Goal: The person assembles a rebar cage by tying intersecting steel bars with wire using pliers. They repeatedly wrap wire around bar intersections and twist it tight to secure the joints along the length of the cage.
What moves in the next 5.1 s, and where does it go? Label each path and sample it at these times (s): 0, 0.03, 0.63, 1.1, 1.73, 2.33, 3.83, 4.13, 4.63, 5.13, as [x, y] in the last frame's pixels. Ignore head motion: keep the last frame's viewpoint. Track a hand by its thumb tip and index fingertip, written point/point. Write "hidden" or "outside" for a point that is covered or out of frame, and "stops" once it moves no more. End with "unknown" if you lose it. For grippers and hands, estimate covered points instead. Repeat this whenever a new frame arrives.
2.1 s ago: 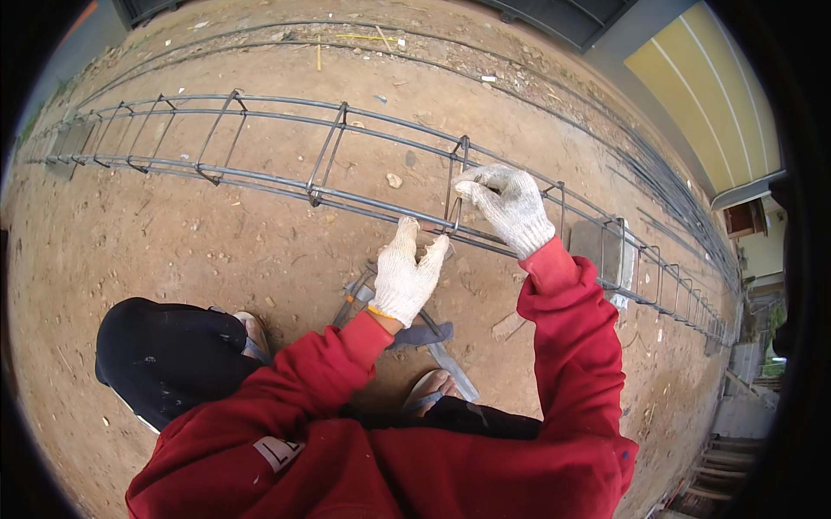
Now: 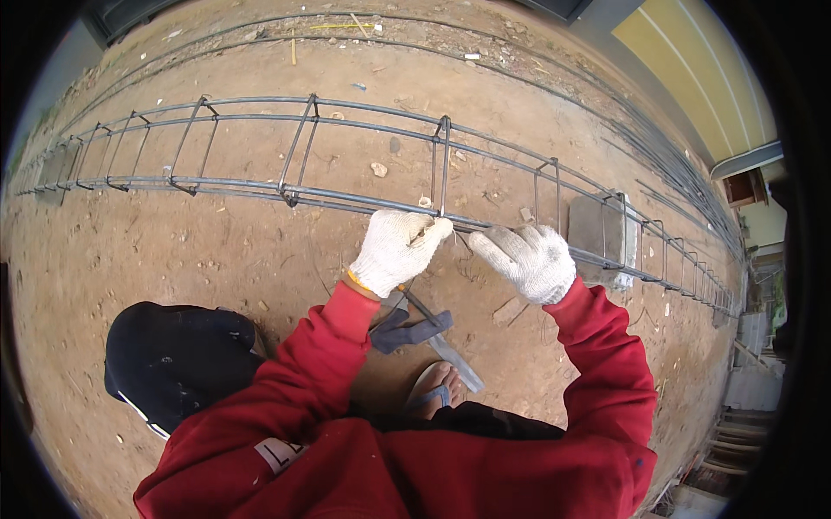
thin tie wire: [461, 240] [461, 243] [451, 229] [460, 214] [443, 224] [459, 209] [478, 82] [458, 79] [343, 190] [362, 110]
left hand: [444, 224]/[435, 236] [445, 224]/[435, 236] [443, 224]/[433, 237] [442, 226]/[430, 245] [440, 233]/[425, 236] [508, 148]/[501, 118] [419, 220]/[439, 224] [410, 226]/[413, 227] [405, 217]/[417, 224] [434, 132]/[401, 164]
right hand: [501, 256]/[475, 230] [509, 256]/[484, 227] [455, 227]/[453, 210] [457, 225]/[447, 215] [444, 228]/[465, 227] [441, 247]/[442, 237] [473, 140]/[449, 142] [478, 157]/[465, 162] [436, 294]/[432, 288] [389, 262]/[398, 234]

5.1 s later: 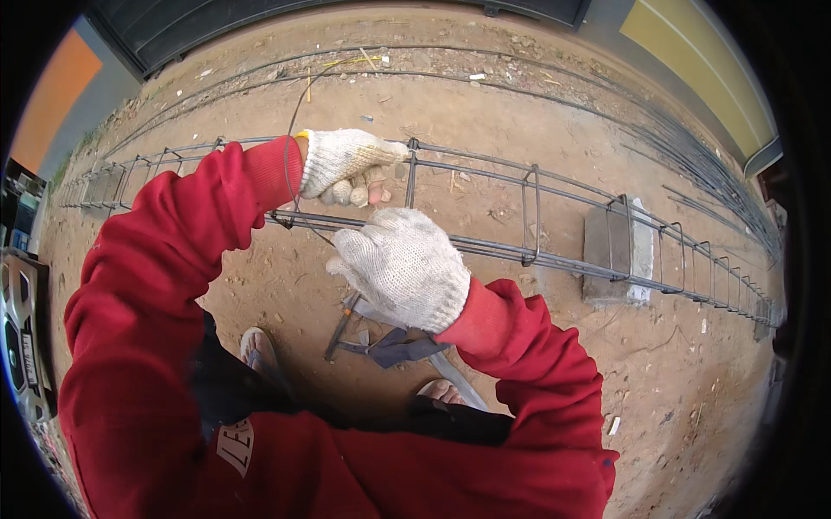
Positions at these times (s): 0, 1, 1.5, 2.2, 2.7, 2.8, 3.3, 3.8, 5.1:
pliers with orange-banded handles: [348, 313] [395, 313] [496, 274] [453, 239] [454, 228] [439, 227] [504, 242] [497, 220] [481, 237]
thin tie wire: [288, 149] [286, 186] stops
left hand: [400, 155]/[375, 187] [361, 337]/[352, 325] [539, 340]/[546, 328] [523, 273]/[540, 276] [482, 226]/[526, 230] [476, 215]/[522, 217] [518, 262]/[554, 268] [491, 228]/[520, 248] [457, 191]/[465, 203]
right hand: [344, 272]/[345, 246] [425, 344]/[424, 314] [576, 305]/[561, 249] [448, 194]/[415, 174] [496, 209]/[470, 153] [468, 233]/[429, 145] [569, 278]/[572, 246] [457, 250]/[514, 266] [509, 250]/[535, 216]

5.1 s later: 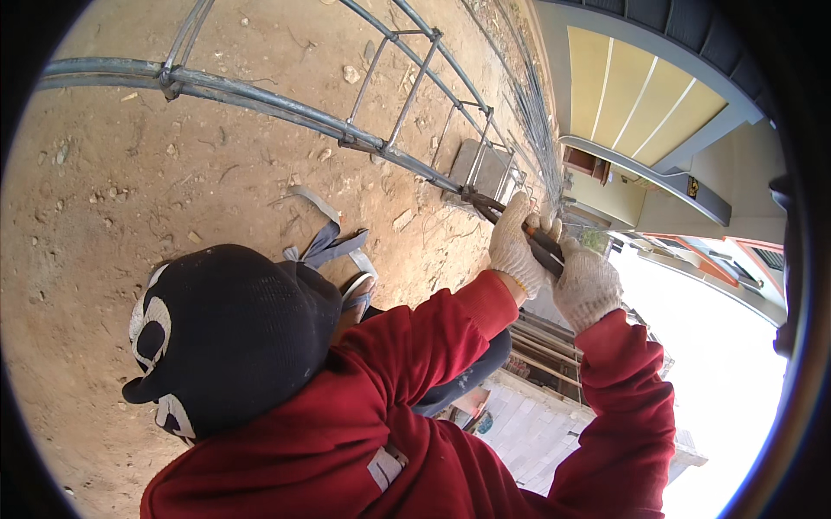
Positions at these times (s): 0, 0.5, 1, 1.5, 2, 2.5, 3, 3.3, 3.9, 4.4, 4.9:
pliers with orange-banded handles: [517, 226] [501, 289] [434, 256] [436, 231] [437, 253] [483, 286] [472, 275] [472, 291] [466, 243] stops
thin tie wire: [544, 209] [544, 209] [544, 209] [462, 205] [465, 208] [500, 229] [469, 225] [453, 253] [426, 238] [454, 245] [463, 255]
left hand: [521, 195]/[526, 209] [514, 312]/[508, 304] [394, 189]/[384, 196] [443, 208]/[433, 210] [460, 218]/[450, 217] [489, 234]/[478, 238] [481, 226]/[470, 229] [413, 262]/[406, 254] [394, 263]/[390, 255] [401, 263]/[393, 254] [374, 256]/[373, 246]
right hand: [555, 265]/[562, 250] [518, 327]/[521, 327] [447, 258]/[452, 251] [416, 237]/[424, 226] [420, 264]/[426, 254] [455, 293]/[466, 282] [443, 288]/[455, 274] [447, 294]/[453, 285] [424, 263]/[435, 246] [406, 272]/[401, 265] [449, 255]/[456, 237]

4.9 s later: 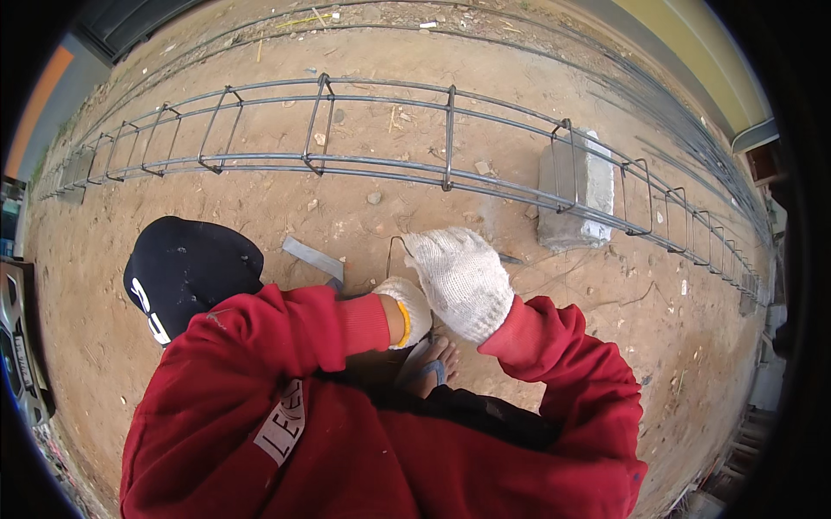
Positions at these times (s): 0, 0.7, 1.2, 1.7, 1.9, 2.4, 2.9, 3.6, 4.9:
thin tie wire: [391, 252] [401, 286] [439, 230] [424, 230] [413, 224] [443, 191] [456, 185] [451, 236] [444, 254]
left hand: [417, 319]/[425, 309] [314, 328]/[314, 321] [411, 244]/[411, 221] [409, 245]/[409, 240] [399, 240]/[405, 240] [434, 188]/[440, 188] [454, 192]/[459, 203] [457, 191]/[453, 198] [460, 184]/[460, 203]
right hand: [419, 274]/[408, 237] [458, 296]/[433, 282] [483, 237]/[473, 224] [451, 209]/[453, 181] [484, 170]/[493, 149] [486, 155]/[490, 133] [453, 145]/[454, 142] [452, 170]/[453, 154] [496, 218]/[471, 198]

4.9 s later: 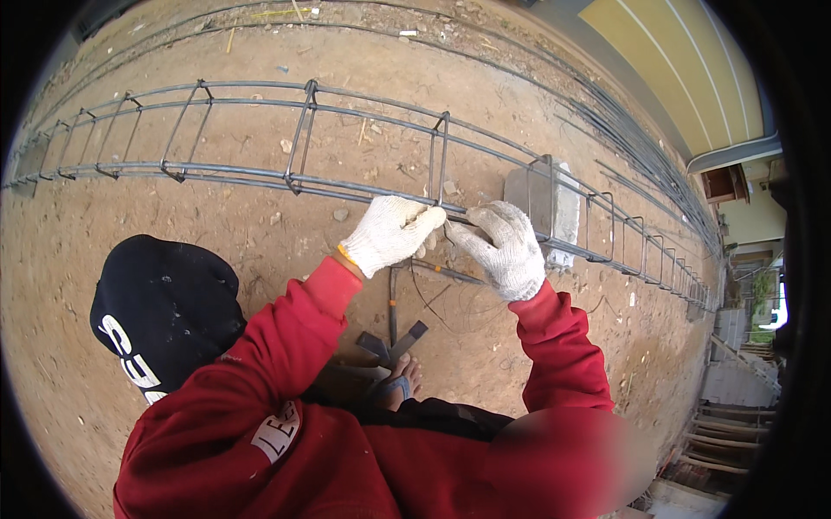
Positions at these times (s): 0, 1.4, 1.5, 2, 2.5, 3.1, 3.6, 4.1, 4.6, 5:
thin tie wire: [417, 279] [411, 292] [411, 291] [423, 294] [407, 309] [464, 343] [469, 240] [458, 245] [488, 206] [470, 227]
left hand: [441, 212]/[436, 229] [445, 219]/[426, 239] [445, 219]/[426, 239] [433, 227]/[418, 233] [410, 205]/[425, 243] [430, 228]/[456, 248] [459, 245]/[485, 243] [463, 225]/[475, 218] [452, 226]/[469, 228] [427, 219]/[443, 223]
right hand: [474, 248]/[454, 230] [445, 197]/[444, 186] [447, 194]/[446, 182] [446, 231]/[450, 224] [454, 221]/[457, 215] [463, 240]/[469, 221] [467, 234]/[485, 237] [453, 278]/[468, 281] [529, 208]/[525, 199] [510, 247]/[505, 233]

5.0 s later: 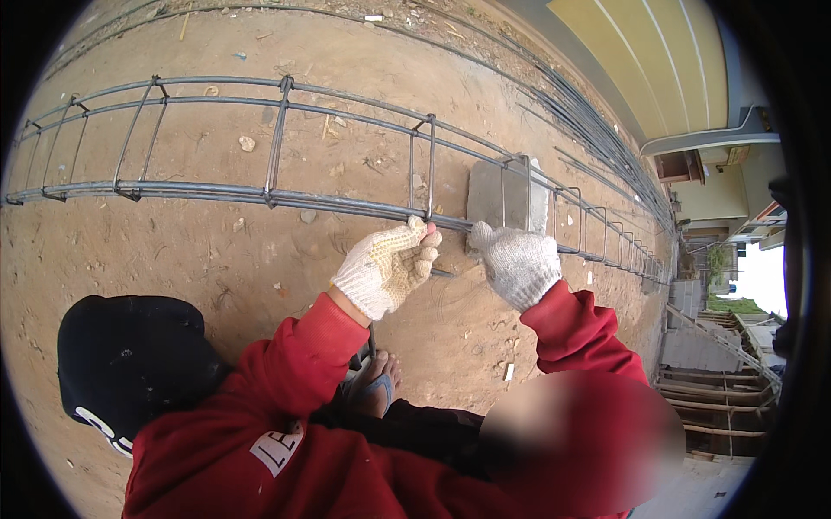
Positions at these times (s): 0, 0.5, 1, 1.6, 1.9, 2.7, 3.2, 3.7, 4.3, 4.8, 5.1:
pliers with orange-banded handles: [439, 274] [439, 274] [401, 276] [438, 297] [470, 279] [465, 274] [481, 279] [487, 284] [498, 296] [498, 308] [510, 305]
thin tie wire: [451, 231] [398, 274] [372, 289] stops
left hand: [408, 225]/[424, 228] [417, 213]/[414, 228] [302, 269]/[268, 281] [411, 318]/[422, 300] [454, 290]/[472, 286] [454, 276]/[479, 264] [480, 281]/[499, 259] [479, 279]/[510, 275] [491, 309]/[518, 301] [473, 259]/[504, 248] [509, 243]/[527, 227]
right hand: [488, 248]/[484, 234] [338, 296]/[340, 278] [408, 272]/[407, 258] [496, 332]/[499, 317] [522, 329]/[528, 302] [516, 318]/[519, 294] [521, 319]/[525, 299] [463, 367]/[529, 296] [508, 384]/[538, 303] [502, 408]/[525, 343] [494, 399]/[495, 344]

